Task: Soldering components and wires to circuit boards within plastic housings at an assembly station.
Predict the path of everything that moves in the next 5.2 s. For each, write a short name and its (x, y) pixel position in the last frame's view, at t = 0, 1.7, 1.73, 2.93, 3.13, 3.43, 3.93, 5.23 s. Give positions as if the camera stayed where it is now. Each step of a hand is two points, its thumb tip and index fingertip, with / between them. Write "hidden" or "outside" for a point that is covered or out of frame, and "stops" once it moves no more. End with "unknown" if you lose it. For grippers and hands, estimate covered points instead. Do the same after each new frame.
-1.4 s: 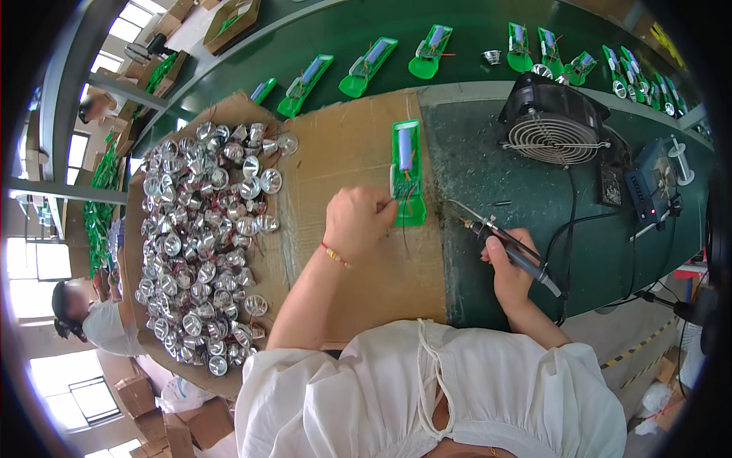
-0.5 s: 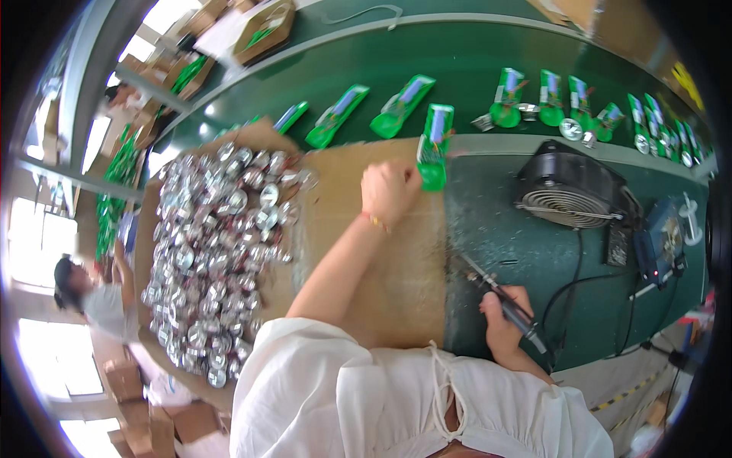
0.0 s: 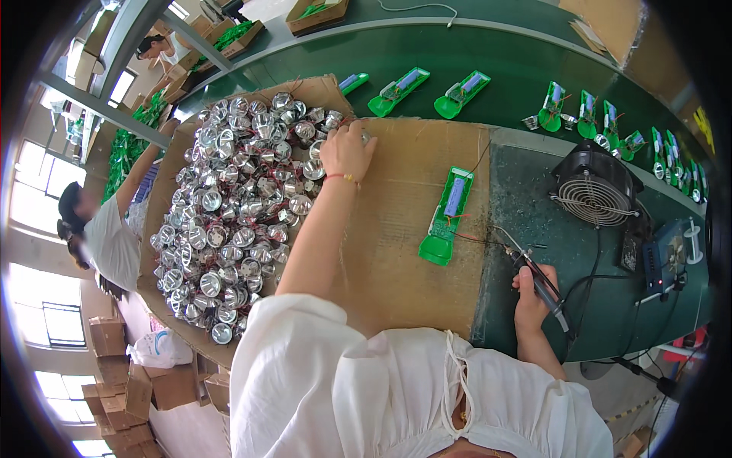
soldering iron with solder feeder: (538, 281) (510, 283) (510, 284) (519, 284) (519, 284) (513, 280) (509, 279) (474, 236)
left hand: (372, 135)/(359, 124) (430, 239)/(425, 240) (431, 239)/(425, 240) (435, 246)/(427, 243) (434, 242)/(425, 241) (433, 234)/(425, 237) (431, 236)/(423, 240) (439, 236)/(436, 234)
right hand: (525, 266)/(529, 266) (490, 271)/(496, 269) (490, 271)/(496, 269) (498, 268)/(503, 267) (501, 266)/(507, 266) (494, 264)/(498, 264) (489, 262)/(495, 262) (460, 241)/(463, 209)

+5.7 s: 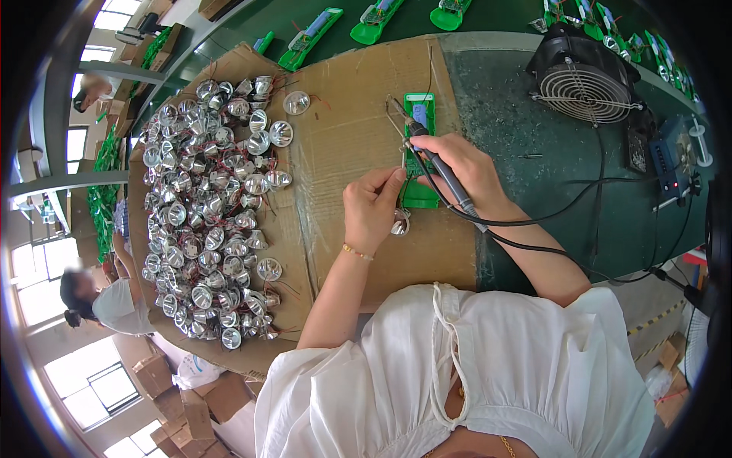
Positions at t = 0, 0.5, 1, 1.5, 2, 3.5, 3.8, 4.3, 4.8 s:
soldering iron with solder feeder: (441, 167) (436, 169) (442, 162) (535, 212) (529, 207) (513, 226) stops
green housing with battery: (420, 149) (421, 150) (431, 157) (432, 4) outside (442, 14) stops
silver reflector with wires: (399, 223) (406, 223) (419, 246) (416, 57) hidden (430, 28) stops
left hand: (400, 170)/(401, 169) (400, 180)/(401, 173) (404, 182)/(401, 173) (398, 26)/(394, 33) (453, 20)/(444, 13) (413, 203)/(407, 208) (414, 197)/(405, 203) stops
right hand: (430, 172)/(418, 139) (423, 173)/(414, 141) (425, 173)/(424, 136) (514, 197)/(519, 186) (509, 199)/(516, 184) (487, 221)/(493, 208) (482, 214)/(488, 207) (492, 211)/(495, 201) (487, 211)/(489, 203)

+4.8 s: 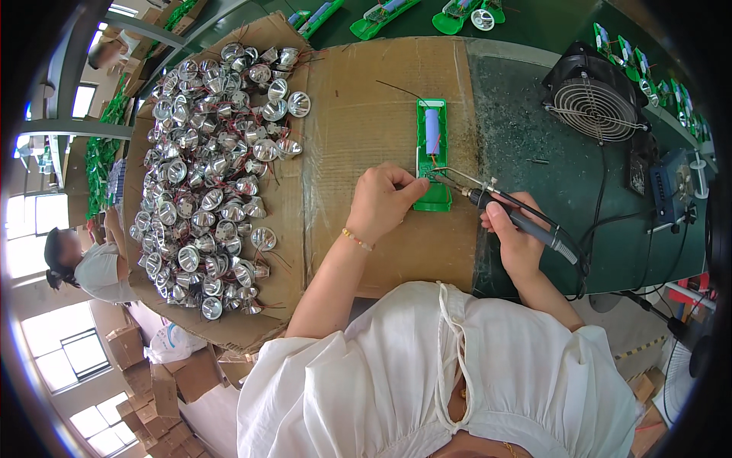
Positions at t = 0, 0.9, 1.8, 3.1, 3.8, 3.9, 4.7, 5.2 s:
soldering iron with solder feeder: (520, 219) (517, 220) (529, 228) (528, 227) (544, 212) (541, 215) (538, 213) (546, 201)
green housing with battery: (432, 155) (432, 155) (432, 155) (432, 155) (448, 113) (458, 59) (489, 8) (489, 8)
green housing with battery: (455, 14) (455, 14) (455, 14) (455, 14) (455, 14) (455, 14) (484, 29) (442, 165)
silver reflector with wires: hidden hidden (397, 201) hidden (444, 156) (447, 95) (462, 45) (469, 18)
left hand: (425, 182)/(413, 189) (423, 181)/(410, 189) (418, 185)/(405, 181) (428, 188)/(421, 187) (426, 144)/(421, 154) (435, 84)/(429, 94) (458, 38)/(450, 35) (325, 124)/(303, 120)
right hand: (492, 205)/(495, 198) (488, 206)/(490, 198) (505, 213)/(507, 204) (505, 212)/(510, 204) (526, 194)/(529, 192) (520, 198)/(525, 196) (516, 198)/(523, 195) (532, 188)/(534, 185)

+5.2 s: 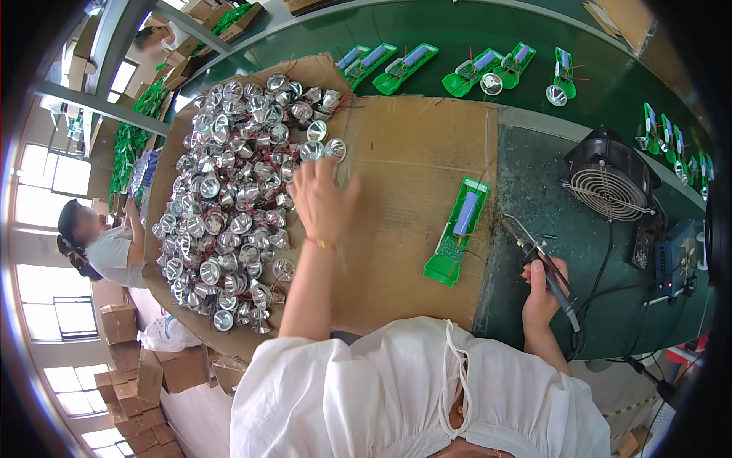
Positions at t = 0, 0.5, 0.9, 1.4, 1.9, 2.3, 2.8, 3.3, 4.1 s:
soldering iron with solder feeder: (547, 273) (548, 274) (558, 281) (519, 314) (519, 309) (517, 310) (521, 310) (512, 301) (508, 304)
left hand: (356, 174)/(336, 167) (398, 216)/(388, 208) (382, 222)/(376, 224) (428, 258)/(420, 259) (430, 255)/(424, 260) (431, 255)/(424, 261) (436, 261)/(426, 260) (435, 252)/(425, 258) (433, 251)/(425, 257)
right hand: (536, 260)/(538, 256) (538, 258)/(538, 254) (548, 263)/(549, 258) (498, 301)/(506, 294) (498, 292)/(504, 287) (494, 295)/(501, 289) (503, 293)/(509, 286) (495, 285)/(498, 280) (490, 289)/(497, 285)

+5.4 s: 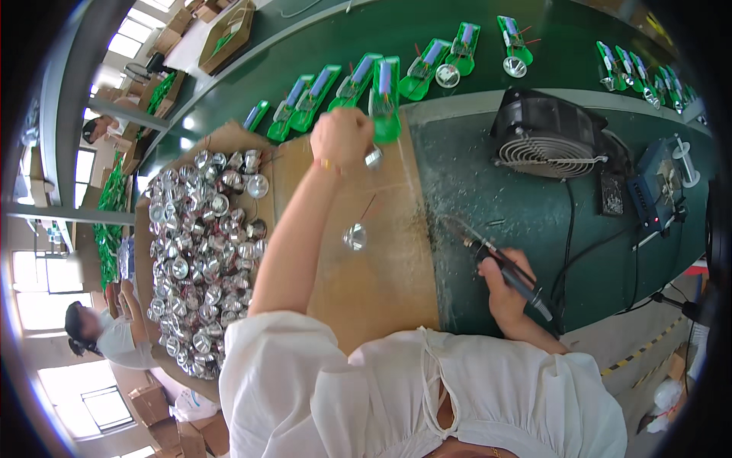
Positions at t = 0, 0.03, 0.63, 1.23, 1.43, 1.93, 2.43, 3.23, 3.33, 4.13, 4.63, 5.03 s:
soldering iron with solder feeder: (506, 270) (506, 272) (509, 273) (525, 270) (521, 291) (487, 310) (493, 299) (488, 298) (486, 298) (491, 301) (521, 284) (511, 283)
green housing with battery: (385, 98) (383, 86) (443, 64) stops
green housing with battery: (424, 70) (424, 70) (409, 127) (408, 254) (408, 254) (408, 254) (408, 254) (408, 254) (408, 254) (408, 254) (415, 244) (468, 72)
green housing with battery: (355, 82) (355, 82) (355, 82) (355, 82) (355, 82) (355, 82) (355, 82) (355, 82) (355, 82) (355, 82) (355, 82) (410, 61)
silver reflector with wires: (373, 157) (369, 140) (388, 109) stops
silver reflector with wires: (356, 237) (356, 237) (356, 237) (366, 234) (369, 286) (382, 302) (384, 305) (381, 308) (380, 308) (379, 310) (376, 303) (448, 104)
left hand: (373, 129)/(369, 135) (368, 106)/(363, 111) (387, 140)/(387, 140) (373, 206)/(363, 205) (375, 252)/(373, 251) (395, 270)/(391, 267) (395, 267)/(391, 267) (396, 267)/(391, 268) (397, 267)/(391, 268) (395, 267)/(389, 269) (385, 269)/(382, 271) (435, 69)/(417, 62)
right hand: (487, 259)/(494, 251) (482, 261)/(490, 253) (484, 262)/(491, 254) (511, 253)/(514, 247) (504, 280)/(510, 271) (460, 297)/(468, 288) (466, 287)/(471, 281) (463, 286)/(467, 279) (461, 285)/(465, 279) (470, 287)/(473, 280) (505, 268)/(508, 260) (489, 270)/(496, 266)

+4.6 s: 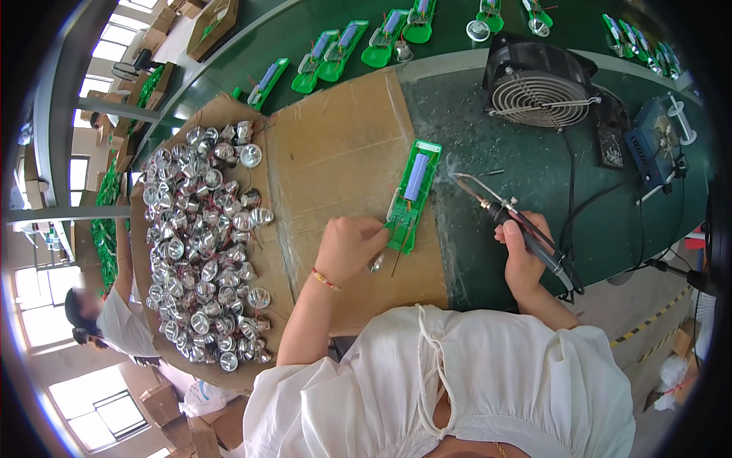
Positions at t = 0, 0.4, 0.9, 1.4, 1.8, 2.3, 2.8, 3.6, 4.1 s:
soldering iron with solder feeder: (526, 238) (516, 238) (529, 237) (522, 223) (524, 227) (475, 262) (482, 250) (488, 255) (491, 257)
green housing with battery: (412, 196) (452, 26) stops
green housing with battery: (385, 38) (396, 22) (384, 105) (392, 203) stops
silver reflector with wires: (375, 262) (433, 53) stops
silver reflector with wires: (249, 155) (249, 155) (249, 155) (249, 155) (248, 172) hidden hidden hidden hidden
left hand: (383, 233)/(380, 236) (421, 32)/(402, 27) (397, 144)/(380, 114) (238, 172)/(248, 158) (255, 170)/(254, 166) (369, 241)/(369, 243) (385, 229)/(381, 231) (387, 228)/(381, 231) (381, 234)/(382, 230)
right hand: (508, 221)/(510, 214) (491, 226)/(498, 223) (506, 222)/(510, 216) (511, 210)/(511, 204) (508, 210)/(510, 203) (449, 258)/(455, 248) (453, 241)/(460, 234) (463, 246)/(468, 237) (465, 248)/(469, 241)

